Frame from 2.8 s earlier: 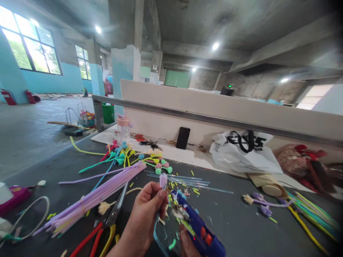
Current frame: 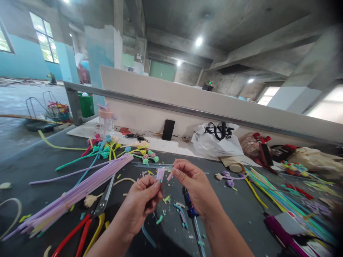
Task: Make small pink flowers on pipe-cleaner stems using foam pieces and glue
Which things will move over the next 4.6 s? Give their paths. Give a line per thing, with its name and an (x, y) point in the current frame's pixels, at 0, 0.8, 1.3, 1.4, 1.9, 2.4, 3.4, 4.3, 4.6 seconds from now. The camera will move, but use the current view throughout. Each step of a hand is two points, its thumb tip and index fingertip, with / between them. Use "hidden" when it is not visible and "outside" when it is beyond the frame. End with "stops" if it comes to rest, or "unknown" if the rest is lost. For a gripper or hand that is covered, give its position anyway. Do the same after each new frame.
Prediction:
pink flower on blue pipe-cleaner stem: (160, 176) (162, 179) (162, 180) (162, 180) (163, 178) (157, 175) (166, 185) (151, 174) (147, 170)
left hand: (162, 182)/(157, 189) (165, 184)/(162, 189) (165, 185)/(162, 190) (166, 186)/(162, 190) (165, 184)/(161, 190) (160, 180)/(158, 185) (169, 192)/(163, 197) (156, 180)/(153, 186) (151, 177)/(148, 182)
right hand: (173, 169)/(173, 175) (167, 173)/(168, 177) (167, 175)/(166, 177) (167, 175)/(166, 177) (171, 170)/(166, 171) (173, 171)/(171, 171) (168, 180)/(169, 180) (143, 231)/(137, 240) outside

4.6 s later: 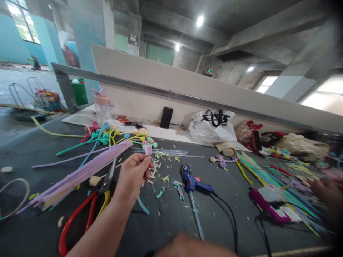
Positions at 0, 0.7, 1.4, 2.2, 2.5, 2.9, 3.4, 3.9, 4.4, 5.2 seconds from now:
pink flower on blue pipe-cleaner stem: (148, 151) (144, 148) (155, 155) (150, 152) (150, 152) (159, 158) (164, 161) (163, 160) (164, 162) (169, 164)
blue hot glue gun: (192, 183) (192, 183) (192, 183) (192, 183) (192, 183) (192, 183) (191, 180) (190, 178) (191, 177) (202, 192)
left hand: (152, 156)/(150, 161) (149, 154)/(146, 159) (158, 161)/(154, 165) (155, 158)/(150, 162) (155, 157)/(150, 162) (162, 164)/(159, 168) (166, 167)/(162, 171) (166, 165)/(161, 171) (167, 167)/(162, 173) (170, 170)/(166, 174)

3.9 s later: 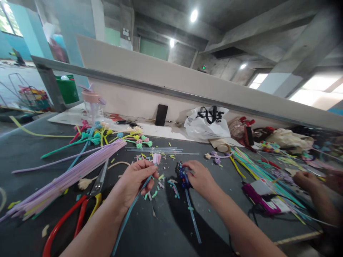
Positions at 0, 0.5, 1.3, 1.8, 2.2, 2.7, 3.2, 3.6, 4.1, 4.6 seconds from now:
pink flower on blue pipe-cleaner stem: (156, 160) (158, 162) (163, 164) (164, 164) (164, 165) (163, 165) (160, 163) (162, 164) (165, 167) (169, 171)
blue hot glue gun: (185, 177) (186, 176) (194, 195) (192, 194) (191, 196) (199, 199) (197, 180) (211, 188) stops
left hand: (160, 165)/(155, 171) (161, 167)/(156, 173) (164, 170)/(160, 175) (164, 171)/(160, 176) (165, 172)/(161, 177) (165, 170)/(160, 177) (163, 168)/(158, 175) (164, 169)/(160, 177) (167, 172)/(162, 181) (170, 178)/(166, 181)
right hand: (188, 175)/(180, 169) (198, 184)/(190, 171) (187, 199)/(187, 194) (187, 199)/(188, 200) (187, 200)/(189, 204) (190, 201)/(187, 194) (196, 191)/(197, 181) (189, 186)/(188, 185) (179, 187)/(178, 189) (177, 184)/(175, 189)

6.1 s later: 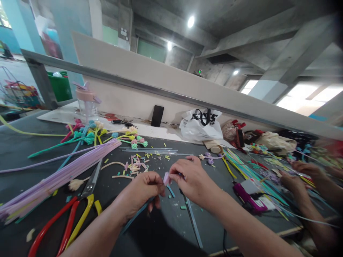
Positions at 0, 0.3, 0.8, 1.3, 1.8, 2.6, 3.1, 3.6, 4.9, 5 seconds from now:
pink flower on blue pipe-cleaner stem: (167, 180) (166, 177) (165, 174) (169, 178) (172, 186) (172, 182) (173, 184) (170, 175) (163, 175) (161, 175)
left hand: (167, 187)/(163, 192) (167, 183)/(162, 188) (165, 181)/(161, 185) (169, 185)/(165, 188) (166, 192)/(166, 195) (172, 189)/(167, 193) (172, 185)/(169, 196) (173, 183)/(167, 188) (163, 178)/(157, 185) (162, 178)/(156, 184)
right hand: (172, 173)/(171, 179) (176, 170)/(174, 173) (173, 182)/(171, 188) (179, 181)/(176, 174) (175, 186)/(174, 178) (180, 184)/(175, 176) (183, 181)/(176, 176) (169, 198)/(166, 191) (171, 178)/(169, 178) (170, 179)/(168, 179)

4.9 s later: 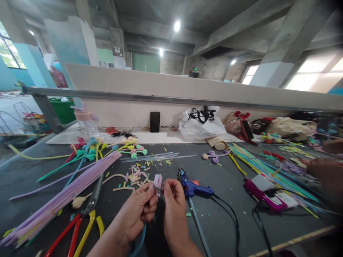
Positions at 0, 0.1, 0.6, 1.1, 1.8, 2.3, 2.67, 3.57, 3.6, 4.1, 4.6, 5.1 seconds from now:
pink flower on blue pipe-cleaner stem: (158, 183) (157, 183) (155, 185) (157, 187) (155, 186) (157, 187) (157, 186) (139, 177) (139, 177) (135, 175) (145, 176) (149, 177)
blue hot glue gun: (191, 188) (191, 188) (191, 188) (191, 188) (191, 188) (191, 188) (191, 188) (191, 188) (191, 188) (191, 188) (186, 186) (154, 203)
left hand: (157, 186)/(153, 193) (156, 186)/(152, 193) (154, 188)/(149, 199) (155, 191)/(151, 199) (155, 189)/(150, 198) (155, 189)/(151, 196) (156, 189)/(152, 197) (143, 182)/(138, 187) (143, 182)/(137, 187) (139, 181)/(134, 186) (146, 184)/(142, 189) (147, 184)/(143, 191)
right hand: (166, 184)/(165, 185) (166, 185)/(165, 186) (159, 194)/(160, 195) (159, 193)/(160, 187) (160, 193)/(160, 187) (158, 194)/(160, 186) (159, 191)/(160, 186) (165, 180)/(165, 178) (165, 179)/(165, 179) (203, 193)/(192, 177) (189, 192)/(188, 186) (169, 207)/(168, 206)

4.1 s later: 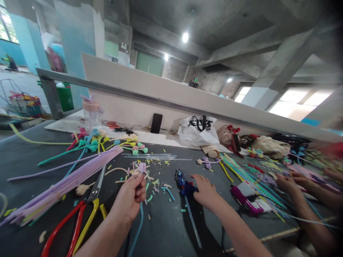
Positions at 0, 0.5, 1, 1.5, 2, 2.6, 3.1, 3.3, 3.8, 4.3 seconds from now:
pink flower on blue pipe-cleaner stem: (143, 169) (151, 171) (155, 172) (154, 172) (155, 172) (152, 171) (169, 189) (172, 193) (166, 186) (158, 175)
blue hot glue gun: (186, 187) (193, 182) (176, 192) (174, 194) (176, 194) (178, 191) (177, 182) (171, 181) stops
left hand: (146, 175)/(141, 179) (153, 179)/(148, 182) (154, 178)/(150, 184) (154, 178)/(149, 183) (154, 179)/(150, 184) (152, 178)/(149, 182) (166, 194)/(161, 197) (167, 195)/(162, 199) (160, 189)/(157, 192) (157, 182)/(154, 185)
right hand: (198, 192)/(189, 178) (188, 190)/(187, 184) (173, 200)/(171, 199) (171, 205)/(172, 210) (171, 204)/(174, 211) (177, 200)/(176, 197) (192, 193)/(185, 186) (186, 184)/(178, 175) (136, 161)/(137, 158) (155, 162)/(151, 157)

